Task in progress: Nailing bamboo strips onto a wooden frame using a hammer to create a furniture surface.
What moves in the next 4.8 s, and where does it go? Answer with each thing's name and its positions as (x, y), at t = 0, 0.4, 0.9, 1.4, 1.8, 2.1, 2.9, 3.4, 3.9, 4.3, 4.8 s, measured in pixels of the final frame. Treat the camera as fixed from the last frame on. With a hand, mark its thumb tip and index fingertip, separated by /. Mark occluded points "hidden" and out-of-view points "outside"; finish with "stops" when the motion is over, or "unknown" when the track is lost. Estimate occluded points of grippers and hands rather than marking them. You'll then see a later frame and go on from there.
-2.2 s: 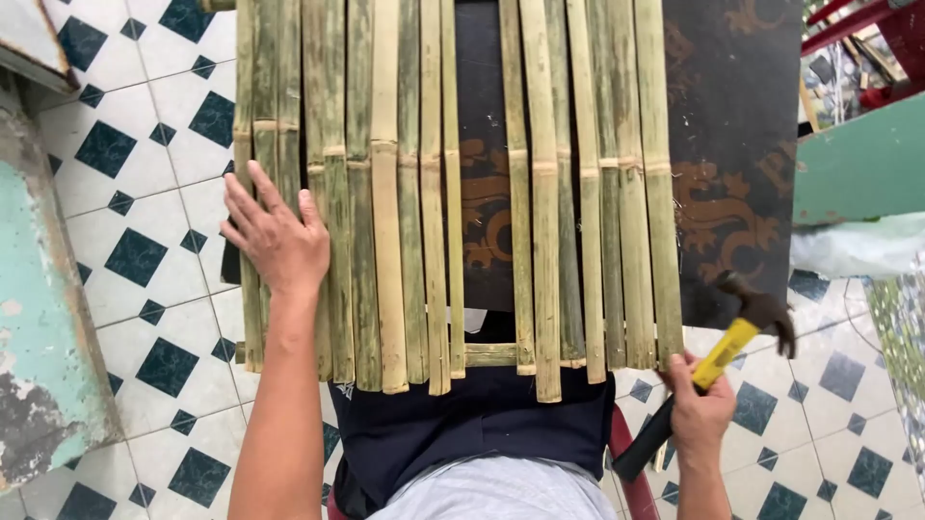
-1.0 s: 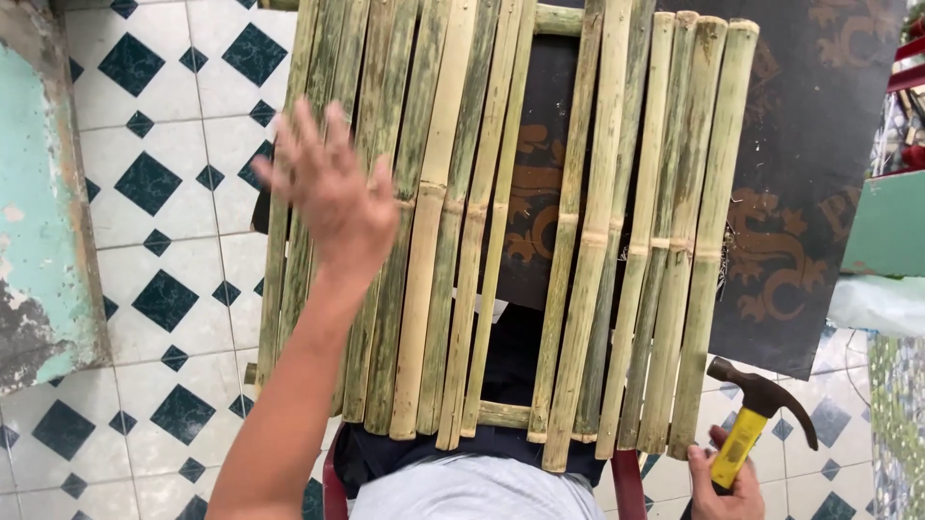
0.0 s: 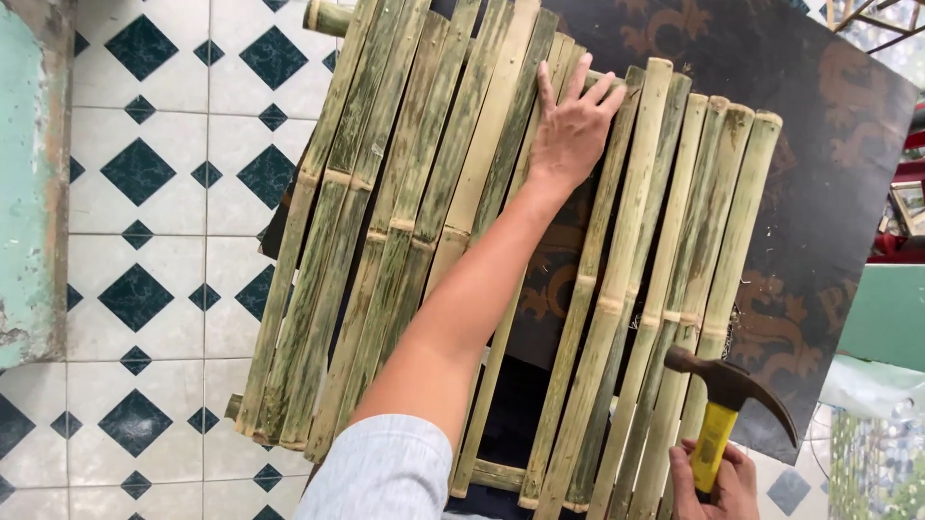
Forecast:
claw hammer with yellow and black handle: (713, 441) (709, 370) (679, 187) (653, 136) (660, 126) (665, 124) (655, 128) (664, 126) (675, 125) (681, 124) (657, 125)
left hand: (580, 109)/(624, 87) (581, 131)/(633, 80) (581, 121)/(630, 73) (579, 115)/(630, 72) (588, 111)/(629, 71) (576, 111)/(627, 73) (585, 113)/(621, 74) (588, 113)/(627, 72) (576, 111)/(626, 73) stops
right hand: (677, 449)/(683, 456) (675, 375)/(674, 374) (668, 204)/(704, 154) (646, 164)/(664, 122) (654, 158)/(672, 112) (659, 158)/(673, 118) (653, 160)/(664, 118) (657, 164)/(666, 121) (669, 158)/(686, 120) (673, 158)/(692, 124) (651, 154)/(663, 118)

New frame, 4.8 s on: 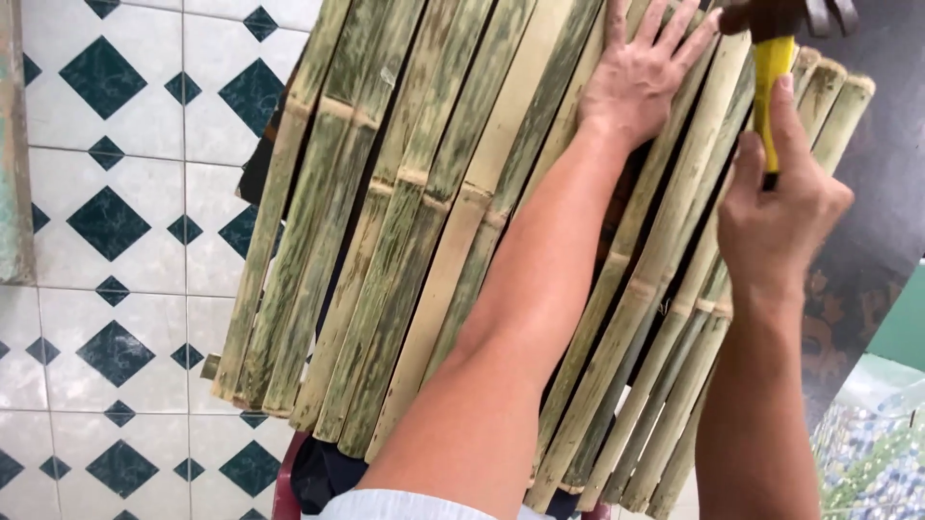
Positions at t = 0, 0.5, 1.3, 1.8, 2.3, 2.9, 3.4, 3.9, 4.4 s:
claw hammer with yellow and black handle: (770, 90) (810, 90) (766, 100) (773, 96) (767, 102) (820, 96) (772, 91) (812, 92) (762, 100)
left hand: (647, 62)/(717, 14) (648, 58)/(720, 14) (670, 71)/(723, 16) (656, 65)/(714, 14) (661, 71)/(717, 19) (662, 63)/(725, 19) (647, 62)/(717, 14) (646, 60)/(715, 12) (650, 68)/(717, 17)
right hand: (749, 129)/(784, 82) (780, 139)/(834, 98) (752, 148)/(783, 90) (758, 144)/(794, 92) (755, 152)/(775, 91) (793, 146)/(845, 107) (757, 133)/(792, 82) (789, 133)/(844, 89) (751, 145)/(781, 92)

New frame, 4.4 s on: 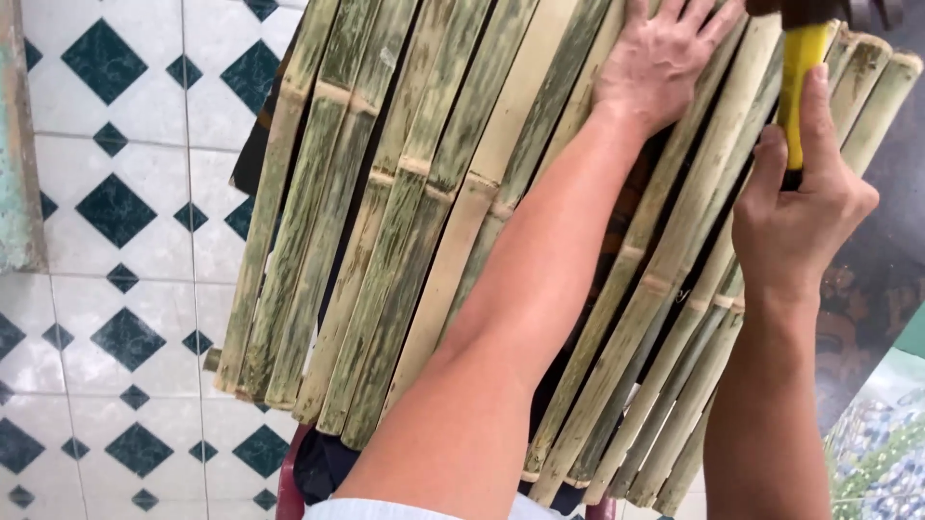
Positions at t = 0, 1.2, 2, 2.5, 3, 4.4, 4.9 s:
claw hammer with yellow and black handle: (798, 79) (822, 72) (849, 78) (816, 85) (836, 77) (836, 71) (830, 86)
left hand: (670, 44)/outside (674, 39)/outside (673, 37)/outside (675, 44)/outside (672, 44)/outside (678, 42)/outside (693, 47)/outside
right hand: (782, 130)/(820, 69) (798, 120)/(848, 68) (818, 132)/(873, 82) (800, 130)/(844, 74) (804, 133)/(859, 83) (808, 121)/(861, 72) (803, 131)/(852, 77)

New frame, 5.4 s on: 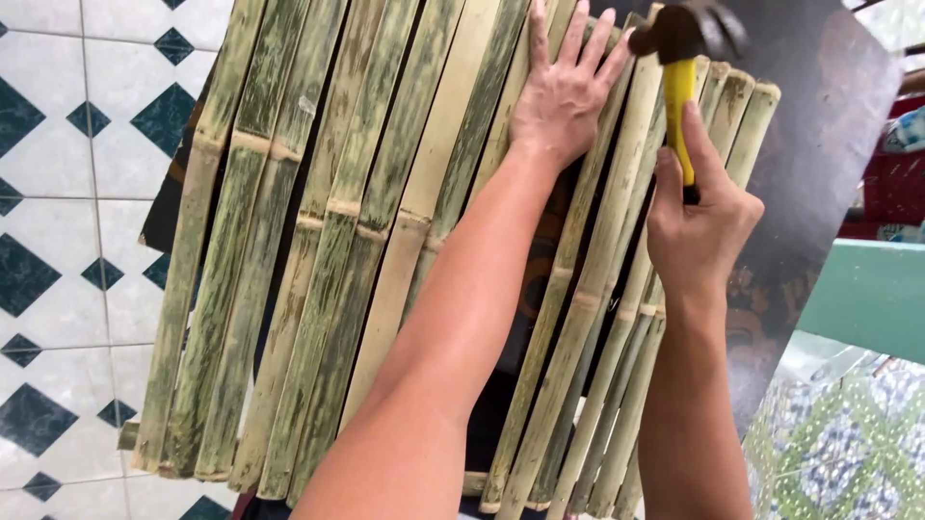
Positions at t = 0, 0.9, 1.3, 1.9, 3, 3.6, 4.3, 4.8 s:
claw hammer with yellow and black handle: (679, 108) (684, 101) (687, 106) (707, 116) (690, 118) (687, 102) (670, 107) (672, 113)
right hand: (668, 155)/(693, 106) (665, 153)/(698, 107) (670, 157)/(699, 113) (680, 150)/(718, 109) (666, 161)/(697, 119) (670, 151)/(704, 104) (668, 152)/(693, 100) (658, 156)/(685, 102)

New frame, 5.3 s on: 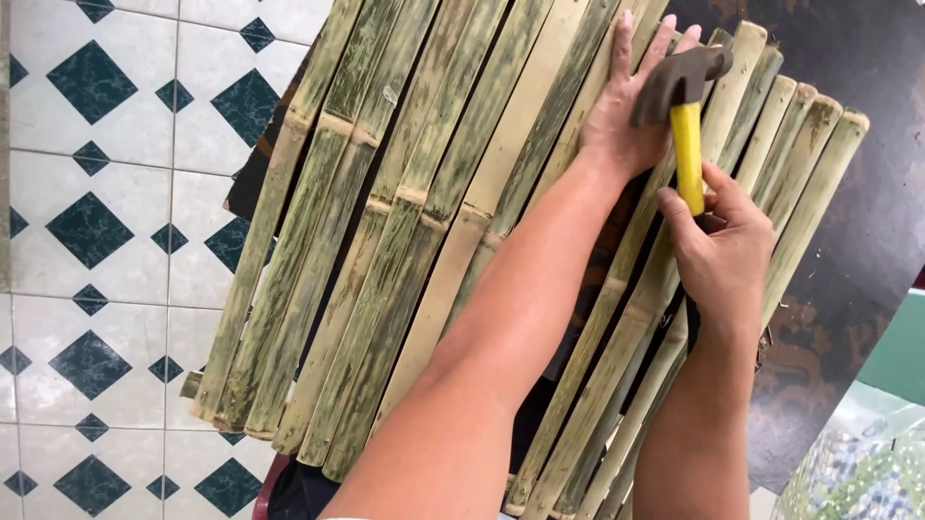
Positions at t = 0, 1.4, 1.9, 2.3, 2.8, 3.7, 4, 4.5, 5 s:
claw hammer with yellow and black handle: (688, 162) (734, 157) (743, 168) (719, 169) (730, 180) (753, 190) (726, 173) (732, 183) (738, 166)
left hand: (680, 109)/(715, 57) (659, 89)/(719, 48) (651, 88)/(711, 46) (692, 91)/(714, 53) (714, 72)/(707, 77) (694, 76)/(711, 62) (686, 75)/(706, 67) (682, 65)/(697, 72) (685, 68)/(710, 64)
right hand: (662, 195)/(686, 154) (708, 225)/(673, 228) (714, 232)/(697, 219) (699, 226)/(682, 242) (710, 238)/(692, 254) (740, 231)/(730, 214) (714, 229)/(714, 206) (709, 232)/(730, 200) (723, 227)/(742, 194)

